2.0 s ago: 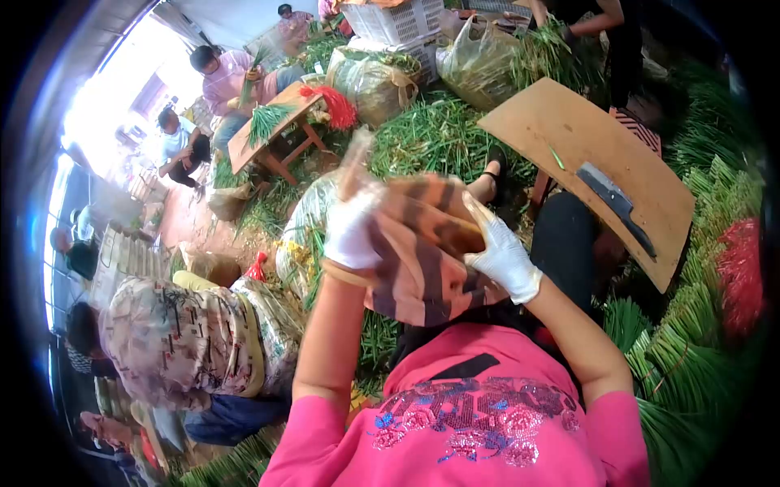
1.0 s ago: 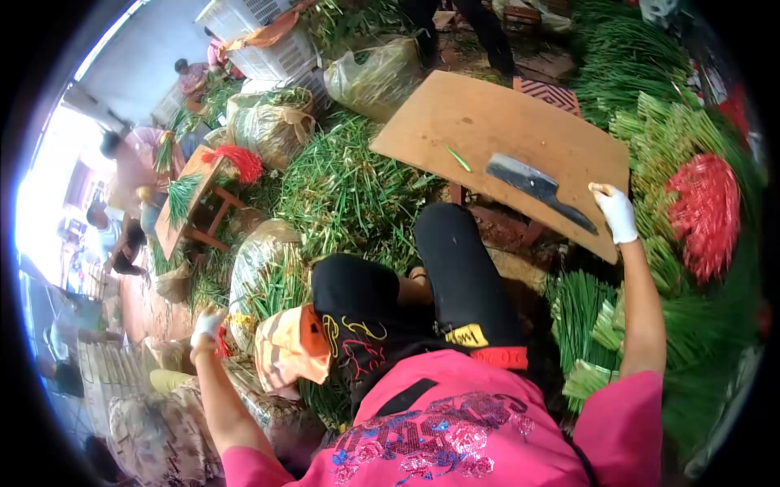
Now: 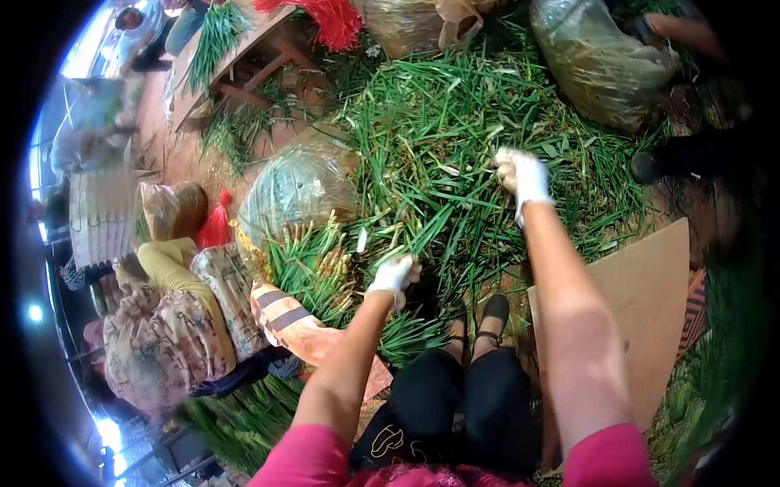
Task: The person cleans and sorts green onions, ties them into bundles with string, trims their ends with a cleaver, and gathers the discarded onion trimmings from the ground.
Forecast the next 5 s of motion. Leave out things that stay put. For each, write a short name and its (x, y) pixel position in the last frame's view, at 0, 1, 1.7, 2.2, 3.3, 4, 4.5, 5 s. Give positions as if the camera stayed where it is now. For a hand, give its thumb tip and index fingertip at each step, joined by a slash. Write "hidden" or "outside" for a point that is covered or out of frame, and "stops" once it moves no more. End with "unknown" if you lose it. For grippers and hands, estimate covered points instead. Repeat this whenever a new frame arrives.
bunch of green onion trimmings: (445, 158) (445, 158) (485, 151) (479, 145) outside outside outside outside
left hand: (413, 256)/(416, 261) (335, 163)/(339, 179) (466, 80)/(475, 67) (458, 93)/(462, 93) outside (636, 59)/(628, 55) (568, 33)/(549, 22) (423, 72)/(409, 74)
right hand: (499, 151)/(496, 157) (590, 194)/(578, 204) (559, 209)/(546, 211) (556, 164)/(548, 164) (593, 30)/(573, 33) (664, 26)/(666, 36) outside (556, 10)/(557, 4)

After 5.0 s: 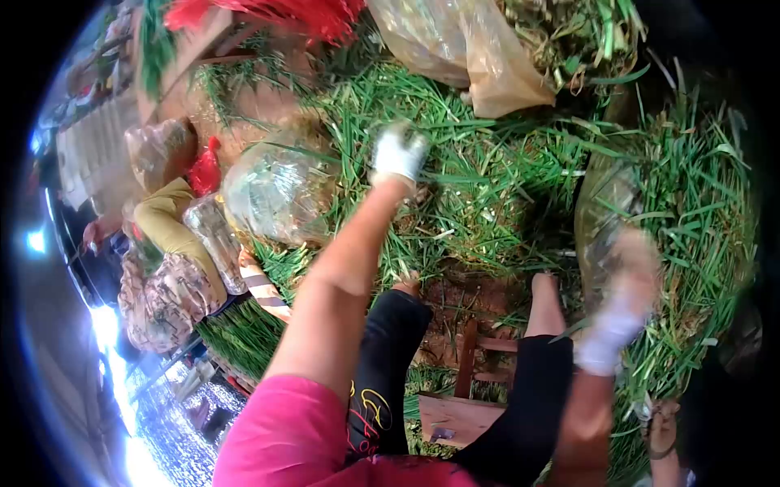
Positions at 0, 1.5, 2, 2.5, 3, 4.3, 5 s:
bunch of green onion trimmings: (475, 183) (490, 187) (503, 220) (700, 271) (755, 236) (667, 224) (667, 224)
bunch of green onion trimmings: hidden hidden hidden hidden (395, 176) (395, 176) (406, 193)
left hand: (424, 137)/(407, 125) (474, 170)/(465, 162) (449, 210)/(443, 193) (483, 415)/(515, 367) (718, 314)/(710, 311) (387, 313)/(385, 306) (429, 253)/(420, 251)
right hand: (632, 265)/(653, 238) (538, 225)/(523, 211) (533, 276)/(514, 257) (676, 441)/(667, 415) unknown

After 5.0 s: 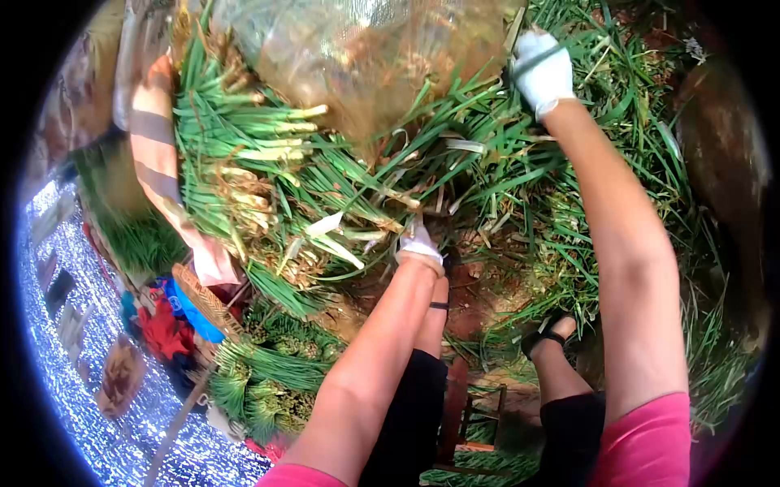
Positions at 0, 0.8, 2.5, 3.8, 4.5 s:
bunch of green onion trimmings: (500, 152) (582, 237) (627, 284) (601, 307) (565, 285)
left hand: (439, 230)/(423, 217) (532, 276)/(535, 261) (602, 277)/(604, 253) (583, 282)/(595, 251) (625, 279)/(636, 233)
right hand: (508, 51)/(516, 50) (598, 210)/(602, 184) (621, 323)/(622, 319) (567, 365)/(583, 353) (563, 313)/(553, 297)

